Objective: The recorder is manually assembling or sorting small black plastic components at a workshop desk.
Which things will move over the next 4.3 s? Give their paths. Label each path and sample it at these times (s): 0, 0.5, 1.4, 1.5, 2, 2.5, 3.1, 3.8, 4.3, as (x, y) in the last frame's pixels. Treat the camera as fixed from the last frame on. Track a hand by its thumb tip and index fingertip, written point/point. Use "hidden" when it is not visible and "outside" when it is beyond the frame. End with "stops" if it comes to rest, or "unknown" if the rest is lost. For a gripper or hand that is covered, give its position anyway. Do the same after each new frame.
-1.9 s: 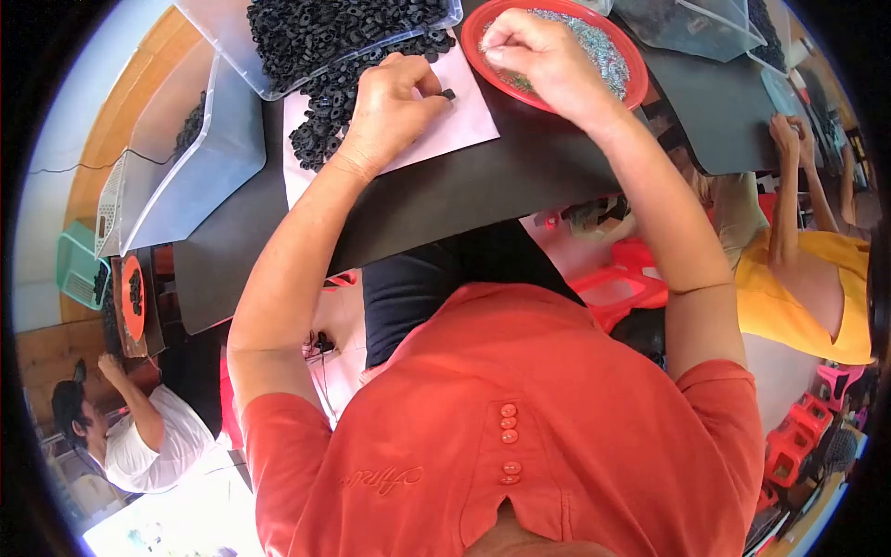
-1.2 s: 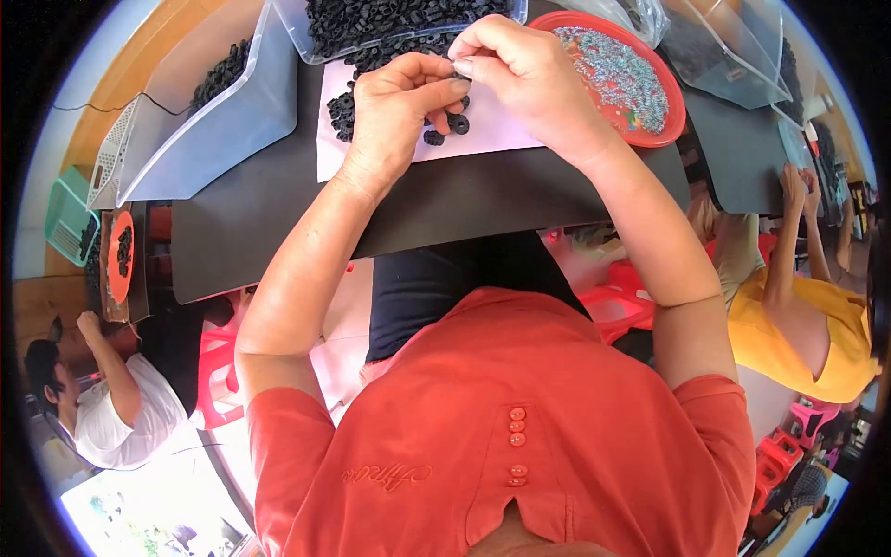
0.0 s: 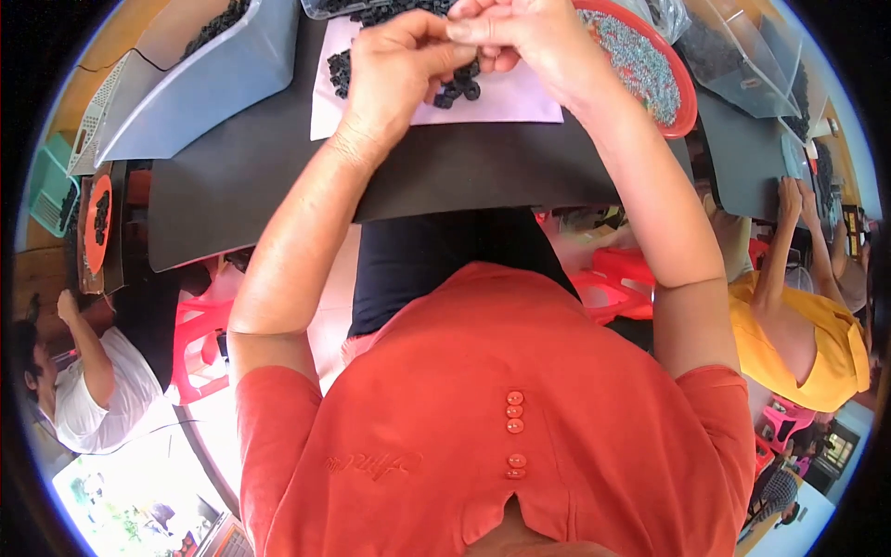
black plastic ring piece: hidden hidden hidden hidden (433, 32) (440, 37) (443, 34) (452, 42) (452, 43)
left hand: (472, 48)/(464, 46) (392, 8)/(392, 8) (363, 10)/(365, 13) (376, 16)/(375, 17) (438, 36)/(435, 33) (446, 43)/(442, 38) (449, 40)/(440, 37) (457, 49)/(454, 45) (455, 44)/(454, 44)
right hand: (453, 23)/(458, 22) (485, 59)/(485, 55) (475, 39)/(468, 32) (476, 45)/(467, 38) (480, 27)/(480, 23) (460, 38)/(454, 39) (475, 20)/(467, 19) (474, 29)/(464, 26) (466, 35)/(458, 32)

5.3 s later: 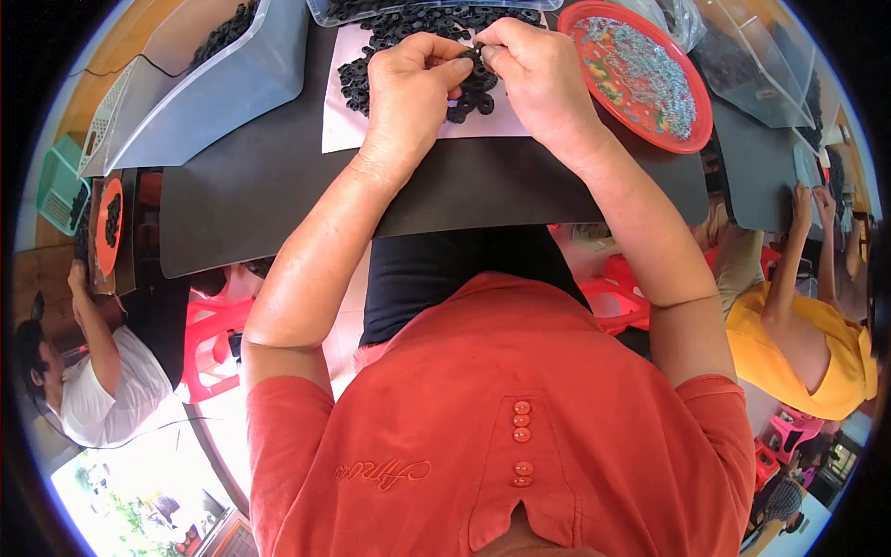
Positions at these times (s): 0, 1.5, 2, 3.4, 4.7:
left hand: (468, 59)/(466, 56) (459, 53)/(459, 55) (462, 49)/(468, 56) (477, 70)/(469, 58) (504, 69)/(505, 61)
right hand: (488, 53)/(486, 49) (464, 70)/(474, 49) (443, 73)/(484, 66) (589, 57)/(586, 46) (534, 53)/(535, 47)

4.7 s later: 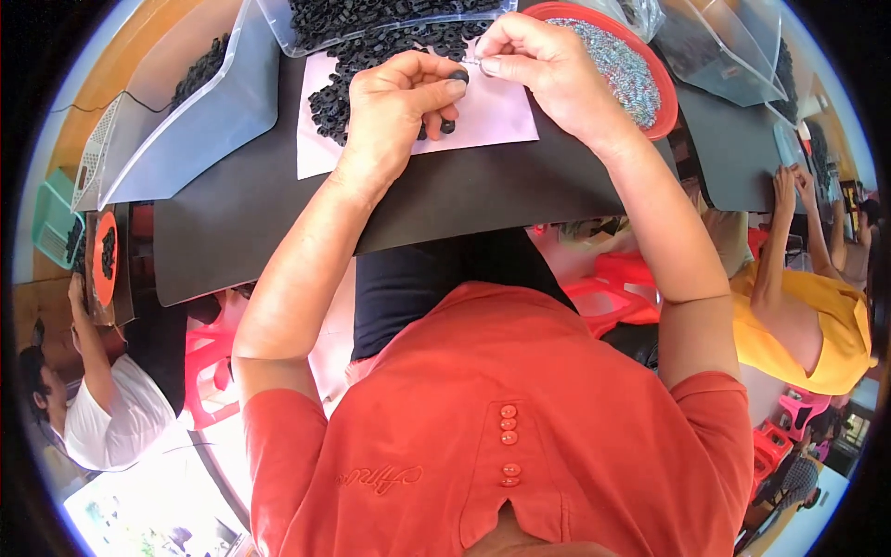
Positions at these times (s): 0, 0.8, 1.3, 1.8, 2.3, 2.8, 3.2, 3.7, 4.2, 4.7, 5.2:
black plastic ring piece: (458, 77) (446, 73) (450, 74) (455, 80) hidden hidden hidden hidden hidden (391, 44) (403, 47)
tiny metal spring: (472, 61) (478, 49) (453, 71) hidden hidden hidden hidden hidden hidden hidden hidden
left hand: (459, 83)/(461, 75) (451, 80)/(446, 74) (464, 86)/(454, 77) (466, 94)/(454, 83) (365, 25)/(367, 24) (348, 36)/(353, 36) (335, 37)/(344, 36) (359, 35)/(363, 37) (374, 41)/(377, 40) (391, 50)/(390, 48) (402, 53)/(400, 49)
right hand: (486, 64)/(487, 58) (487, 52)/(479, 45) (456, 63)/(450, 55) (469, 65)/(459, 53) (484, 3)/(487, 9) (446, 54)/(444, 56) (440, 43)/(437, 41) (431, 41)/(433, 37) (439, 46)/(433, 43) (435, 53)/(434, 49) (428, 18)/(435, 31)

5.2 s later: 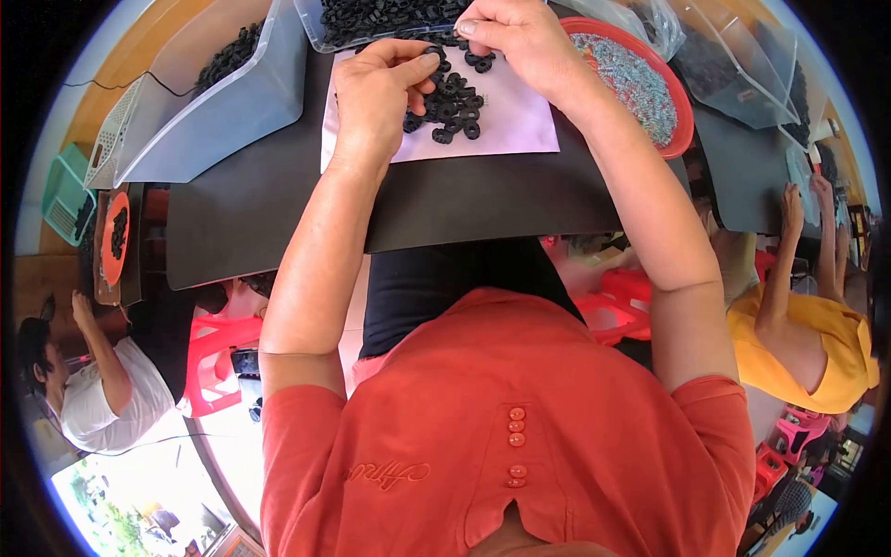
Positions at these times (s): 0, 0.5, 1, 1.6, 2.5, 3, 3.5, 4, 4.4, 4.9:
black plastic ring piece: (434, 52) (445, 58) (447, 64) (454, 69) (454, 61) hidden hidden hidden hidden hidden
left hand: (433, 57)/(431, 53) (446, 64)/(446, 61) (450, 71)/(447, 67) (451, 75)/(448, 71) (447, 63)/(452, 66) (369, 12)/(374, 21) (417, 48)/(416, 33) (448, 76)/(444, 65) (452, 58)/(447, 47) (438, 47)/(445, 49)
right hand: (462, 25)/(467, 38) (456, 46)/(463, 56) (461, 59)/(464, 57) (464, 71)/(465, 63) (441, 79)/(467, 66) (467, 43)/(477, 16) (497, 80)/(495, 73) (490, 89)/(489, 83) (496, 89)/(494, 82) (470, 56)/(471, 51)

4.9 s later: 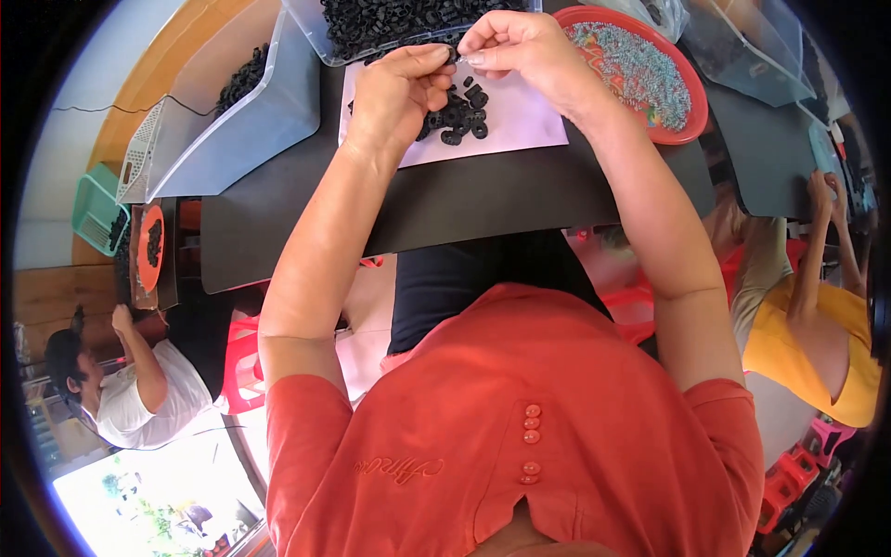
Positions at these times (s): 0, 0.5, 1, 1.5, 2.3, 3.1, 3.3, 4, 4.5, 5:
black plastic ring piece: (450, 54) (469, 71) (441, 55) (439, 51) (405, 40) (439, 49) (444, 51) (448, 58) (450, 61) (443, 56)
left hand: (436, 51)/(445, 52) (459, 68)/(464, 70) (432, 54)/(440, 54) (426, 49)/(434, 50) (392, 38)/(398, 39) (438, 54)/(440, 50) (441, 55)/(442, 50) (450, 63)/(451, 64) (450, 66)/(449, 65) (439, 61)/(441, 63)
right hand: (468, 57)/(468, 52) (464, 55)/(465, 44) (475, 53)/(471, 48) (482, 75)/(467, 67) (396, 100)/(394, 98) (451, 35)/(451, 47) (453, 37)/(453, 50) (462, 56)/(463, 50) (463, 64)/(469, 60) (455, 69)/(452, 56)

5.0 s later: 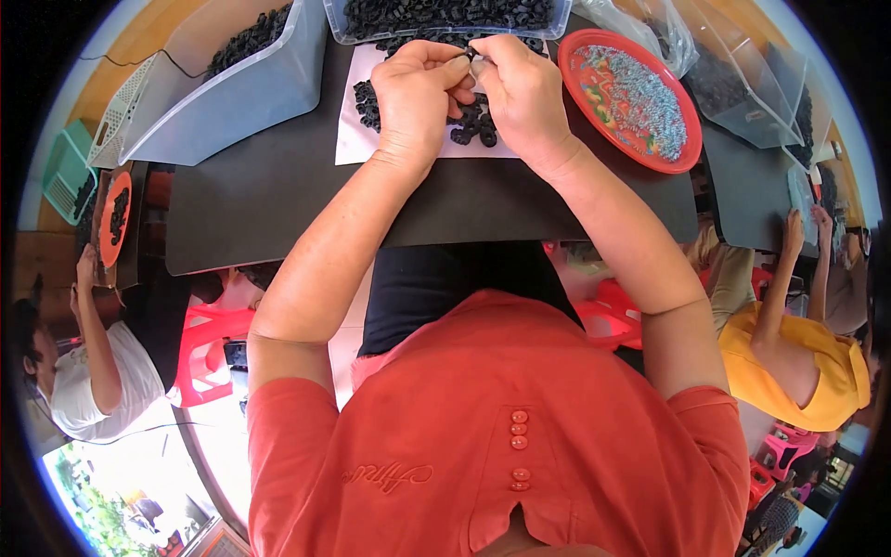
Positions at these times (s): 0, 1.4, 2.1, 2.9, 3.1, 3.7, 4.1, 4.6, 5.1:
black plastic ring piece: hidden hidden hidden (471, 52) (471, 57) (479, 61) (456, 52) (442, 46) (440, 46)
left hand: (463, 58)/(463, 61) (363, 15)/(357, 5) (490, 70)/(480, 64) (473, 54)/(475, 53) (474, 61)/(474, 60) (483, 69)/(474, 64) (454, 55)/(451, 56) (445, 52)/(439, 47) (443, 51)/(440, 46)
right hand: (477, 69)/(478, 56) (570, 65)/(574, 62) (574, 57)/(581, 56) (484, 42)/(488, 35) (486, 38)/(485, 30) (496, 53)/(493, 50) (511, 53)/(504, 41) (522, 63)/(518, 58) (509, 79)/(506, 71)

